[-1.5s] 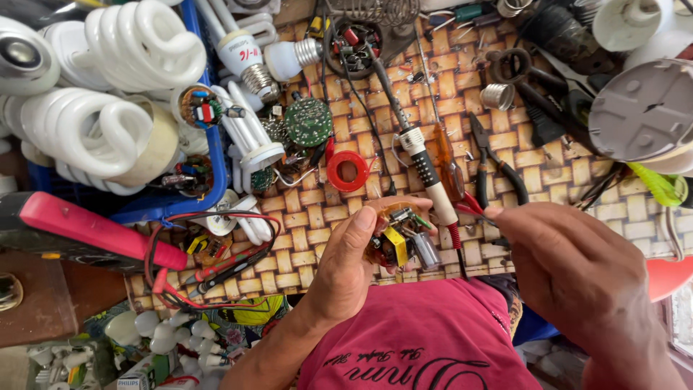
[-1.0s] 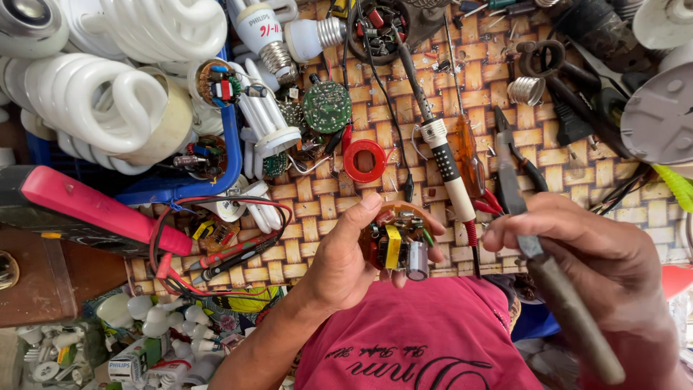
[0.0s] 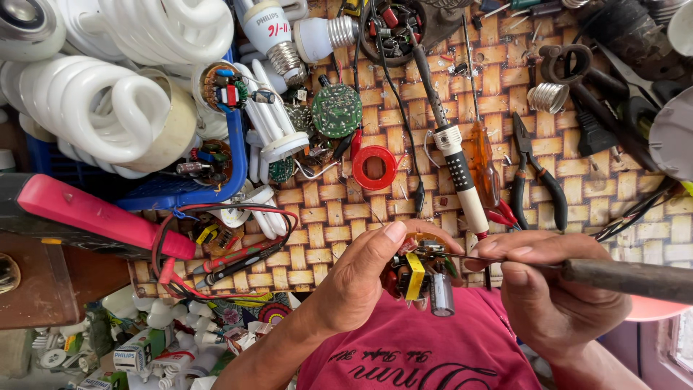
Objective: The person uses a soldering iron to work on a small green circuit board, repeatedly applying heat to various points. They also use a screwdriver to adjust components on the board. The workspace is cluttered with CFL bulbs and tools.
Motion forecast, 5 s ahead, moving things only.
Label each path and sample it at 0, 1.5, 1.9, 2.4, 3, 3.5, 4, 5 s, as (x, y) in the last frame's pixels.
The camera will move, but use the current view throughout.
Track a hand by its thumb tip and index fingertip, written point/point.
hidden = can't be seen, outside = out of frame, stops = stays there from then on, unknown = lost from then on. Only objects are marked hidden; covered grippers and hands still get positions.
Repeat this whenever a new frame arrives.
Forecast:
round green circuit board with components: (420, 271) (413, 273) (418, 258) (409, 254) (410, 252) (412, 247) (411, 246) (399, 266)
knife with wooden handle: (579, 271) (556, 226) (568, 255) (573, 293) (569, 311) (572, 280) (617, 246) (638, 378)
left hand: (401, 224)/(457, 249) (397, 231)/(436, 250) (400, 234)/(442, 237) (388, 223)/(411, 235) (389, 222)/(398, 249) (388, 221)/(394, 245) (380, 222)/(404, 223) (399, 279)/(391, 254)
right hand: (512, 266)/(525, 256) (490, 238)/(480, 235) (498, 256)/(501, 246) (484, 273)/(486, 262) (474, 276)/(486, 270) (472, 254)/(477, 247) (556, 227)/(562, 217) (548, 319)/(557, 317)

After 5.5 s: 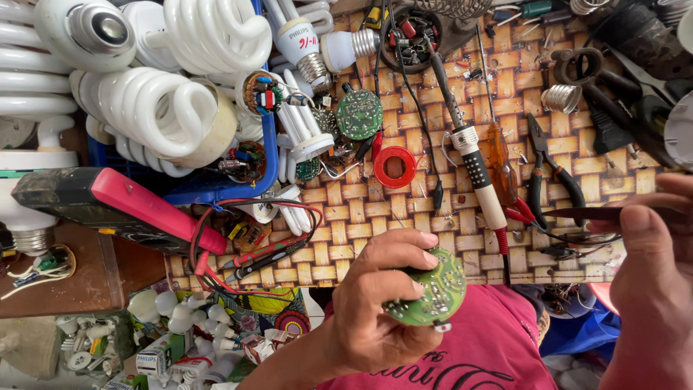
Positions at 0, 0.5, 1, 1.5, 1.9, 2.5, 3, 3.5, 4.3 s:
round green circuit board with components: (431, 288) (426, 302) (411, 270) (398, 250) (388, 244) (359, 242) (393, 251) (386, 245) (340, 229)
knife with wooden handle: (639, 216) (638, 186) (627, 183) (590, 169) (558, 193) stops
soldering iron with white and black handle: (469, 149) (469, 149) (469, 149) (469, 149) (463, 149) (511, 200) (460, 218) (469, 212) (473, 259)
left hand: (436, 325)/(415, 292) (433, 346)/(415, 308) (432, 286)/(400, 273) (408, 266)/(392, 261) (400, 258)/(378, 252) (373, 262)/(365, 218) (405, 261)/(384, 224) (404, 260)/(373, 232) (359, 238)/(336, 238)
right hand: (638, 208)/(657, 178) (605, 189)/(645, 150) (597, 193)/(600, 212) (500, 189)/(513, 188) (455, 175)/(478, 162) (504, 228)/(513, 203) (433, 244)/(430, 230) (448, 236)/(441, 205) (455, 266)/(462, 239)

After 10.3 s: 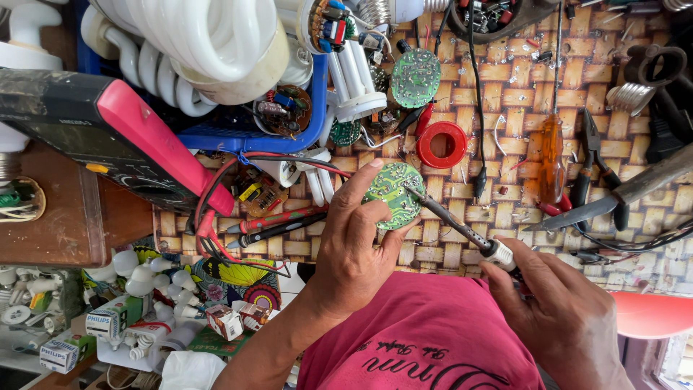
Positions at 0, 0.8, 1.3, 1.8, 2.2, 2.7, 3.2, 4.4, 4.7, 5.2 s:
round green circuit board with components: (394, 196) (396, 196) (406, 200) (414, 202) (421, 198) (430, 147) (474, 163) (543, 215) (550, 230) (546, 234)
knife with wooden handle: (623, 195) (623, 195) (623, 195) (623, 195) (623, 195) (623, 195) (623, 195) outside outside outside
soldering iron with white and black handle: (500, 256) (512, 256) (521, 260) (537, 268) (544, 264) (559, 233) (531, 125) (527, 136) stops
left hand: (415, 216)/(386, 217) (409, 216)/(388, 228) (419, 223)/(401, 227) (425, 228)/(410, 237) (425, 224)/(417, 227) (442, 173)/(432, 174) (492, 200)/(473, 166) (519, 194)/(528, 204) (528, 208)/(532, 225) (525, 211)/(533, 224)
right hand: (488, 265)/(504, 240) (497, 265)/(517, 241) (511, 266)/(537, 243) (532, 281)/(572, 248) (545, 278)/(585, 254) (563, 255)/(593, 224) (536, 140)/(573, 91) outside outside outside

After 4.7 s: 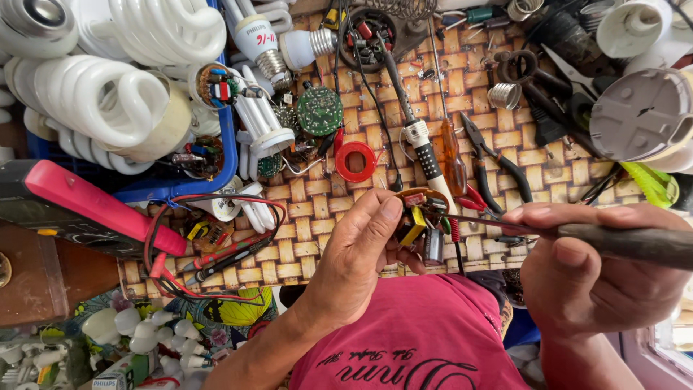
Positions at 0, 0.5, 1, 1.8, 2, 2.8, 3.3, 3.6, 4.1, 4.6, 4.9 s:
round green circuit board with components: (420, 222) (419, 226) (413, 227) (405, 232) (404, 234) (402, 238) (398, 244) (391, 248) (389, 249) (393, 242) (392, 239)
knife with wooden handle: (579, 234) (570, 255) (559, 284) (548, 263) (547, 247) (544, 229) (537, 234) (536, 231) (534, 258) (532, 229) (534, 241)
left hand: (394, 207)/(411, 220) (392, 209)/(413, 219) (384, 212)/(412, 216) (379, 211)/(405, 220) (376, 213)/(404, 217) (374, 216)/(402, 230) (377, 221)/(396, 240) (370, 217)/(390, 237) (365, 218)/(388, 235) (375, 214)/(386, 246) (370, 215)/(387, 239)
right hand: (578, 241)/(620, 221) (549, 250)/(597, 236) (529, 280)/(569, 263) (519, 254)/(553, 240) (526, 239)/(552, 226) (525, 226)/(540, 210) (523, 232)/(538, 214) (522, 233)/(532, 211) (515, 254)/(540, 237) (512, 226)/(525, 208) (511, 239)/(521, 221)

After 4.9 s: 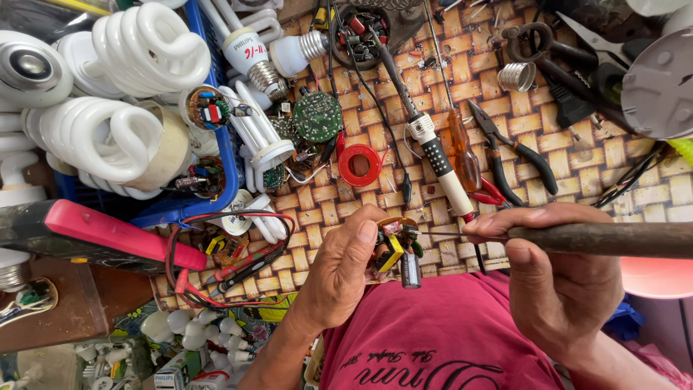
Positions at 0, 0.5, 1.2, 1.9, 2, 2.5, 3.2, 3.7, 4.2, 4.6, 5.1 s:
round green circuit board with components: (396, 247) (375, 214) (353, 213) (349, 198) (348, 198) (351, 199) (337, 193) (322, 203) (323, 205) (328, 199) (333, 199)
knife with wooden handle: (558, 238) (522, 285) (444, 294) (425, 279) (423, 279) (423, 278) (444, 288) (403, 298) (404, 296) stops
left hand: (369, 225)/(393, 246) (354, 228)/(359, 204) (345, 250)/(347, 174) (355, 238)/(327, 189) (355, 236)/(329, 187) (355, 232)/(342, 179) (350, 222)/(323, 186) (346, 220)/(311, 214) (335, 221)/(312, 214) (342, 220)/(310, 190) (343, 217)/(315, 195)
right hand: (523, 244)/(535, 222) (475, 290)/(474, 255) (462, 317)/(432, 325) (441, 305)/(411, 261) (436, 306)/(411, 261) (434, 304)/(409, 260) (460, 314)/(431, 262) (412, 321)/(395, 281) (419, 318)/(397, 279) (421, 320)/(399, 275) (416, 321)/(399, 271)

